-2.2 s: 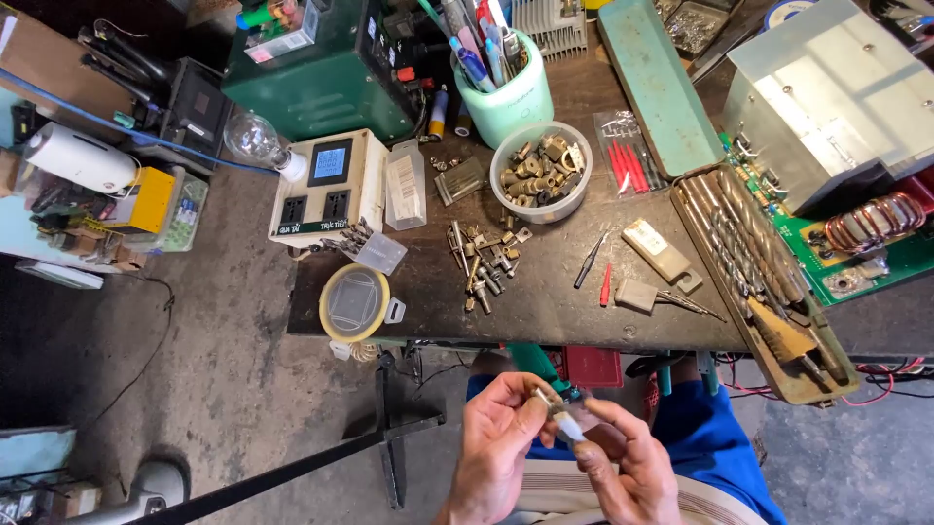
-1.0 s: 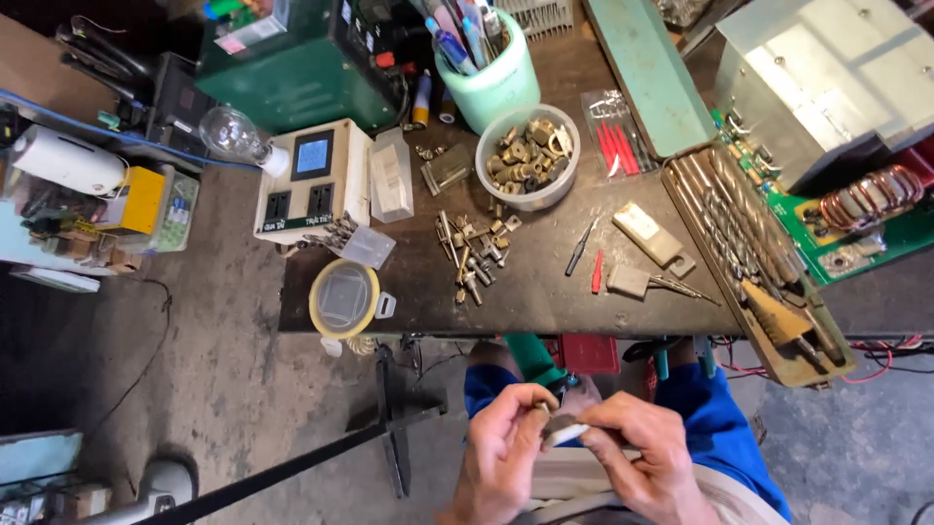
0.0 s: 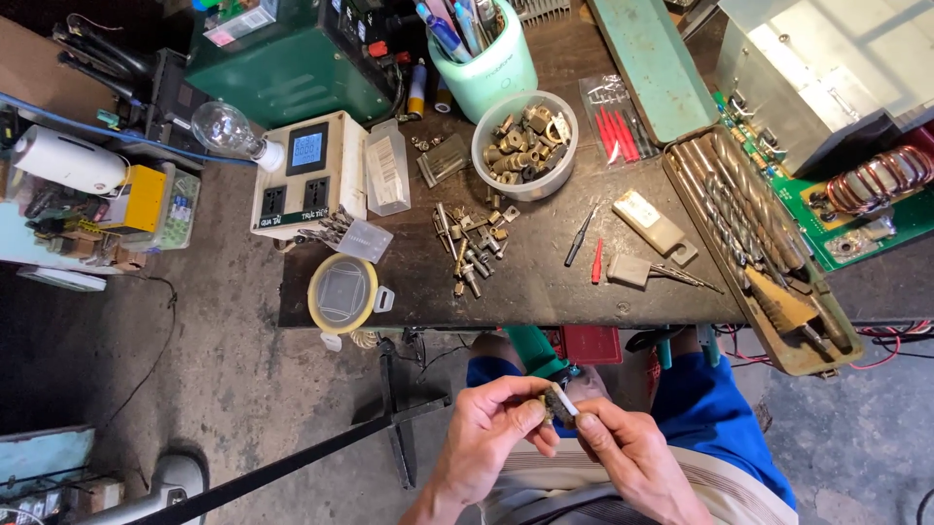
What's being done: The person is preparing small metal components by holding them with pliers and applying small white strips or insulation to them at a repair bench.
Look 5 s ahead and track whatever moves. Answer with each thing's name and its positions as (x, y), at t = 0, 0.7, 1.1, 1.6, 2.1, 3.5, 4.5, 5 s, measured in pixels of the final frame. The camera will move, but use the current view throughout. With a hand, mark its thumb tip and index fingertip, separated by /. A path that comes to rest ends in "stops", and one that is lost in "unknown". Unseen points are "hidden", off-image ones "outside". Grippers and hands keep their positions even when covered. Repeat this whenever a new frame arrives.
white-handled wire brush: (566, 403) (560, 406) (561, 417) (589, 409) (575, 409) (598, 390) (584, 399) (591, 408)
brass cylinder with side pin: (546, 408) (540, 422) (519, 404) (494, 360) (509, 356) (553, 365) (552, 394) (516, 358)
left hand: (545, 407)/(559, 391) (547, 433)/(563, 402) (524, 424)/(535, 397) (503, 375)/(498, 343) (513, 364)/(505, 339) (551, 369)/(555, 358) (559, 403)/(555, 385) (519, 370)/(503, 336)
right hand: (581, 421)/(576, 437) (579, 428)/(571, 428) (585, 432)/(588, 439) (609, 427)/(602, 421) (594, 428)/(585, 419) (605, 406)/(599, 391) (592, 413)/(585, 401) (602, 424)/(600, 416)

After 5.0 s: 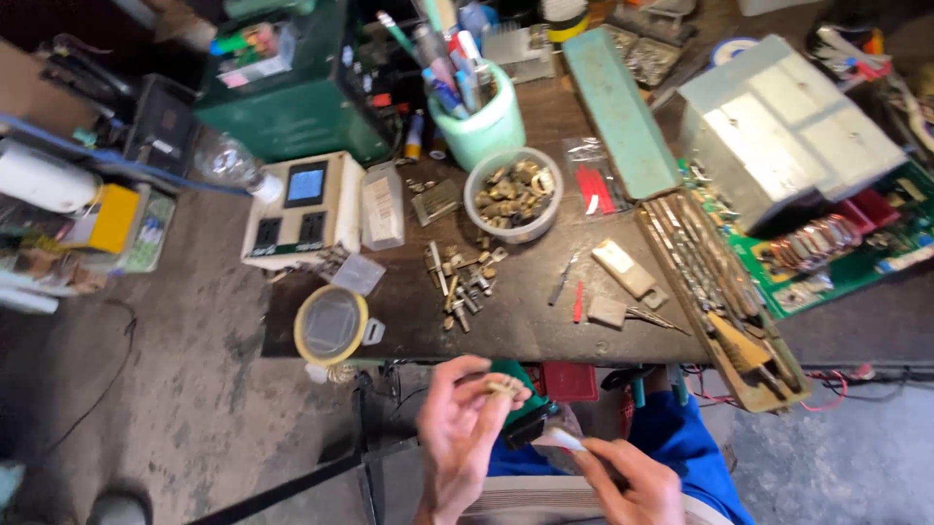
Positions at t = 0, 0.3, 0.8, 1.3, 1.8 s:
white-handled wire brush: (569, 440) (743, 413) (749, 452) (556, 406) (573, 462)
brass cylinder with side pin: (502, 388) (503, 373) (513, 368) (535, 403) (472, 372)
left hand: (505, 400)/(490, 367) (506, 382)/(501, 362) (518, 380)/(511, 360) (545, 417)/(545, 387) (474, 377)/(470, 366)
right hand: (579, 456)/(578, 448) (743, 430)/(756, 413) (746, 473)/(737, 461) (557, 433)/(561, 434) (592, 471)/(588, 469)

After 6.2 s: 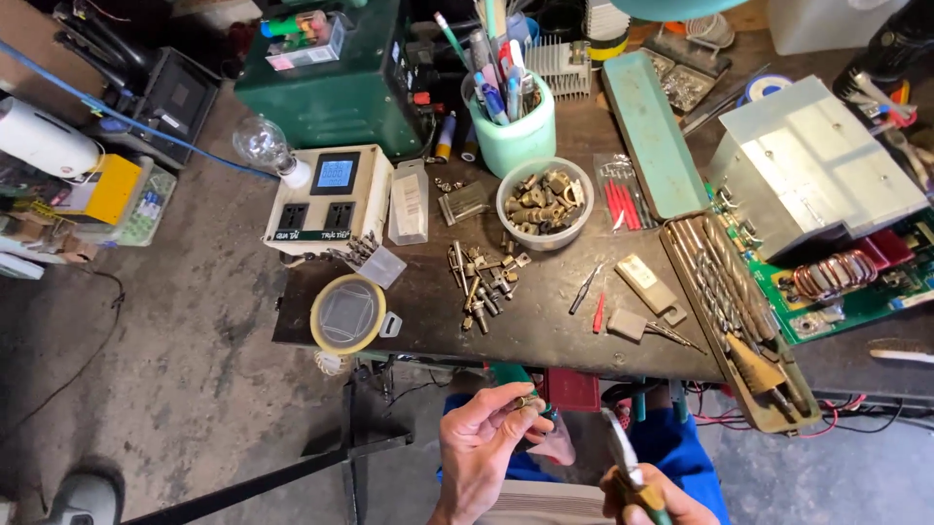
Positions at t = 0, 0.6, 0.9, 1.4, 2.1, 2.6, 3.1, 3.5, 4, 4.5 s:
green and yellow needle-nose pliers: hidden (589, 485) (590, 487) (586, 485) (589, 489) (593, 498) stops
brass cylinder with side pin: (530, 403) (532, 405) (535, 410) (534, 401) (547, 414) (553, 426) (552, 430) (569, 430) (555, 436) (566, 425)
left hand: (534, 412)/(536, 390) (537, 416)/(539, 392) (536, 416)/(542, 398) (530, 405)/(533, 382) (548, 418)/(545, 398) (550, 426)/(548, 416) (547, 420)/(549, 420) (558, 439)/(565, 446) (551, 428)/(553, 428) (555, 447)/(564, 442)

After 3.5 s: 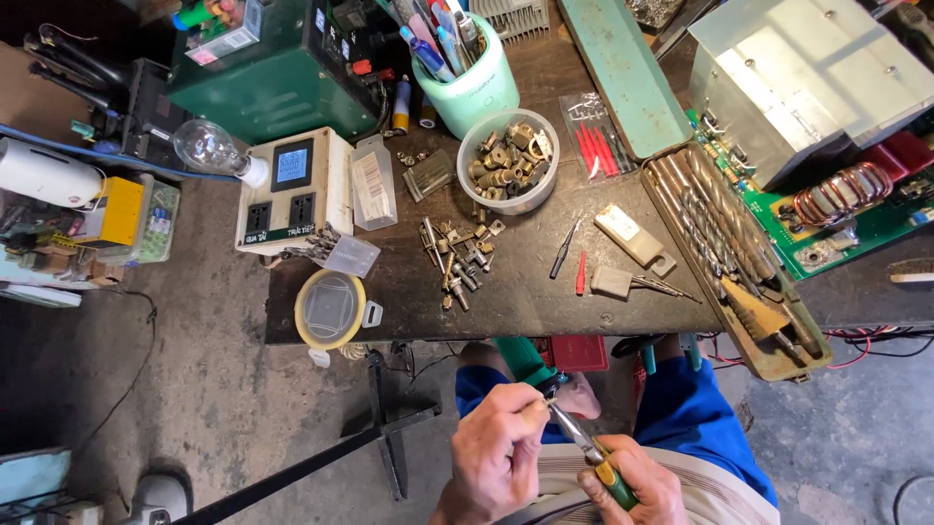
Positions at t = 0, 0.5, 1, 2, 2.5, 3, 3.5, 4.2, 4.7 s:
left hand: (533, 416)/(542, 422) (537, 399)/(540, 399) (532, 424)/(543, 416) (548, 407)/(548, 393) (553, 414)/(555, 382) (544, 397)/(553, 384) (548, 401)/(552, 389) (546, 397)/(546, 376) (542, 397)/(549, 384)
right hand: (580, 472)/(597, 481) (579, 473)/(593, 478) (580, 475)/(592, 482) (581, 470)/(592, 473) (583, 470)/(590, 466) (582, 468)/(586, 458) (583, 472)/(588, 461) (581, 471)/(584, 468) (577, 470)/(579, 466)

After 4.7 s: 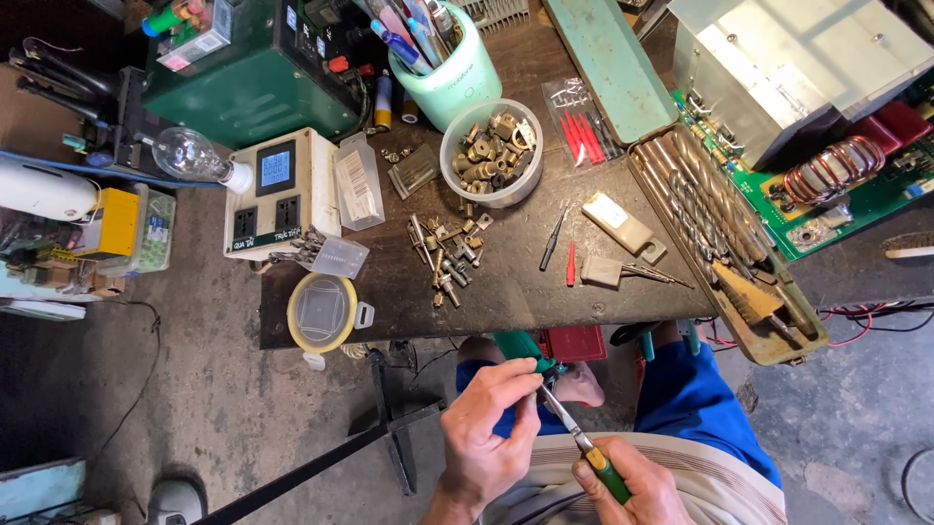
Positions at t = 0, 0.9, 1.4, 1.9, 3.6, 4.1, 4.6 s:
brass cylinder with side pin: (537, 385) (531, 380) (536, 379) (531, 381) (509, 279) stops
tiny metal fitting: hidden hidden hidden hidden (511, 317) (517, 310) (526, 304)
left hand: (533, 393)/(539, 381) (533, 389)/(537, 375) (537, 392)/(536, 367) (533, 393)/(535, 377) (506, 321)/(517, 315) (508, 307)/(517, 314) (515, 306)/(521, 307)

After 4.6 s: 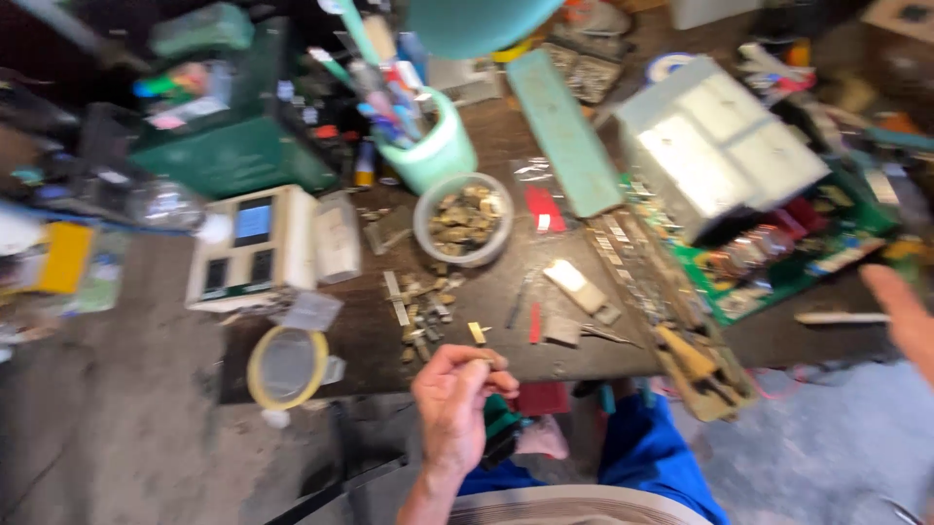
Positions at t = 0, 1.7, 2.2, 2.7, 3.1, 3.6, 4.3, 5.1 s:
white-handled wire brush: (843, 318) (843, 318) (853, 296) (537, 407) (457, 384) (491, 404) (479, 385) (470, 394)
tiny metal fitting: (493, 360) (506, 376) (493, 362) (497, 366) (490, 360) stops
left hand: (483, 363)/(489, 363) (505, 381)/(512, 383) (488, 364)/(488, 366) (489, 365)/(494, 367) (481, 368)/(488, 368) stops
right hand: (879, 268)/(925, 254) (835, 419)/(833, 417) (886, 310)/(879, 279) (586, 419)/(583, 407) (518, 401)/(505, 408) (543, 430)/(533, 429) (527, 405)/(517, 403) (531, 419)/(523, 416)

